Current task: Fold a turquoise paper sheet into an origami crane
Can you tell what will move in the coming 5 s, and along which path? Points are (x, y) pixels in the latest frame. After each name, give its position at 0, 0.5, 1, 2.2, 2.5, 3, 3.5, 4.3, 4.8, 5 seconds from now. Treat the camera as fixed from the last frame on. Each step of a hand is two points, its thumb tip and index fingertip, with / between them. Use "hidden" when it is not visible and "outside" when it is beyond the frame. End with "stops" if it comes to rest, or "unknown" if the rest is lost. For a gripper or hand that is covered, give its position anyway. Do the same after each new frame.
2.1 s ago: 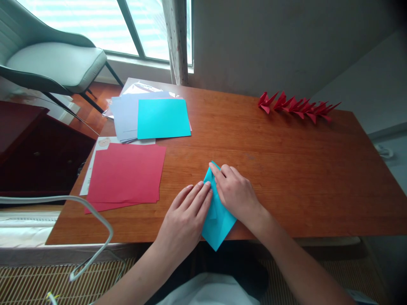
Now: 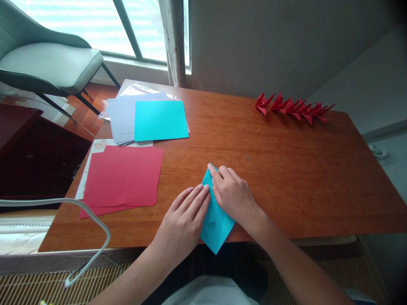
right hand: (215, 181)/(209, 165) (210, 179)/(208, 166) (202, 183)/(209, 167) (203, 181)/(214, 162) (209, 165)/(216, 161) (210, 157)/(216, 160) (203, 182)/(213, 162) (206, 175)/(208, 160) (211, 158)/(211, 156) (213, 153)/(213, 152)

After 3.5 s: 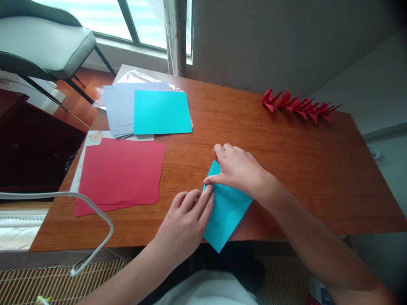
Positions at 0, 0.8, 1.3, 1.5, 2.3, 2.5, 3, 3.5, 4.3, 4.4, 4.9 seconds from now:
creased turquoise origami paper: (221, 206) (222, 207) (222, 206) (222, 205) (223, 207) (209, 215) (216, 211) (219, 205) (210, 208) stops
left hand: (206, 212)/(214, 195) (205, 212)/(214, 196) (205, 213)/(213, 197) (204, 212)/(214, 196) (201, 210)/(212, 191) (191, 196)/(197, 186) (199, 182)/(196, 155) (208, 192)/(210, 178) (205, 190)/(203, 171) stops
right hand: (207, 180)/(217, 159) (209, 172)/(211, 157) (215, 155)/(215, 153) (218, 149)/(217, 149) (230, 154)/(224, 149) (229, 169)/(227, 157) (237, 179)/(235, 180) (237, 186)/(237, 184) (232, 204)/(217, 196) (232, 204)/(216, 198) (225, 209)/(212, 207)

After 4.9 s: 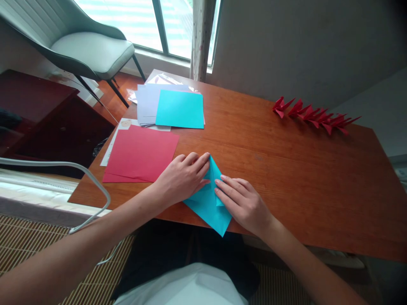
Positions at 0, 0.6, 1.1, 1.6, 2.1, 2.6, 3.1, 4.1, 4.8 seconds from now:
left hand: (208, 179)/(209, 163) (208, 179)/(208, 163) (208, 178)/(209, 162) (214, 190)/(214, 167) (214, 189)/(214, 166) (211, 195)/(216, 175) stops
right hand: (224, 199)/(212, 195) (224, 199)/(213, 195) (223, 200)/(214, 194) (224, 199)/(214, 195) (224, 200)/(214, 195) (224, 200)/(214, 195) (225, 172)/(215, 162) (213, 153)/(214, 156) (211, 150)/(215, 155)

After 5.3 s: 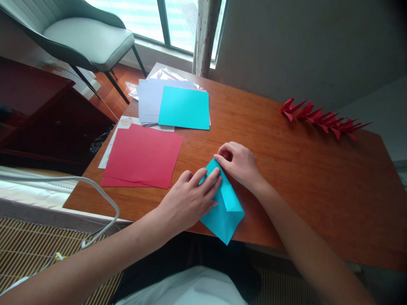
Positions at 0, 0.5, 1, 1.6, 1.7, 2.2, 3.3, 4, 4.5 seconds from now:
right hand: (217, 155)/(221, 159) (223, 174)/(221, 168) (231, 203)/(219, 194) (233, 203)/(219, 195) (233, 203)/(218, 195) (234, 203)/(219, 195) (232, 206)/(222, 195) (232, 204)/(223, 195) (237, 207)/(226, 187)

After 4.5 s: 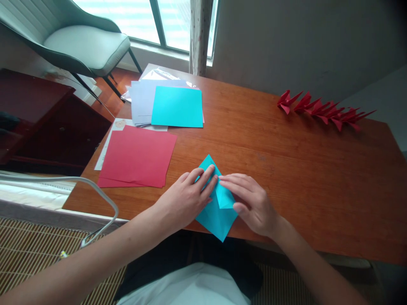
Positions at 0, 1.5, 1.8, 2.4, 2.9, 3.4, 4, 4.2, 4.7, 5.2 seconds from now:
left hand: (212, 197)/(217, 177) (208, 197)/(218, 178) (208, 197)/(217, 179) (209, 196)/(217, 177) (208, 196)/(217, 178) (209, 194)/(217, 178) (210, 188)/(221, 171) (209, 188)/(220, 174) (209, 188)/(218, 174) (198, 182)/(193, 162)
right hand: (229, 204)/(218, 184) (210, 154)/(216, 155) (205, 147)/(213, 148) (216, 165)/(224, 161) (209, 151)/(219, 148) (222, 178)/(228, 162) (221, 169)/(225, 158) (221, 169)/(225, 158) (219, 141)/(224, 133) (239, 175)/(235, 165)

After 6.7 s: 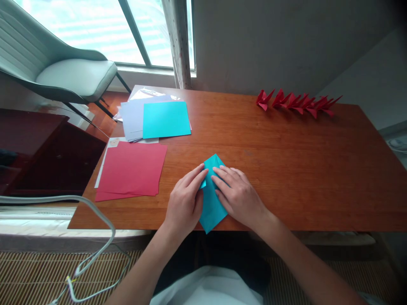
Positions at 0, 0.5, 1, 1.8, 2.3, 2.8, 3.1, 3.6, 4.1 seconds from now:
creased turquoise origami paper: (211, 193) (216, 192) (219, 194) stops
left hand: (201, 187)/(210, 170) (208, 192)/(216, 177) (213, 199)/(219, 182) stops
right hand: (217, 190)/(210, 179) (219, 186)/(217, 169) (221, 179)/(218, 161) (221, 179)/(217, 164) (220, 178)/(217, 162) (219, 174)/(220, 156) (220, 171)/(220, 154) (219, 170)/(219, 155) (216, 165)/(220, 158)

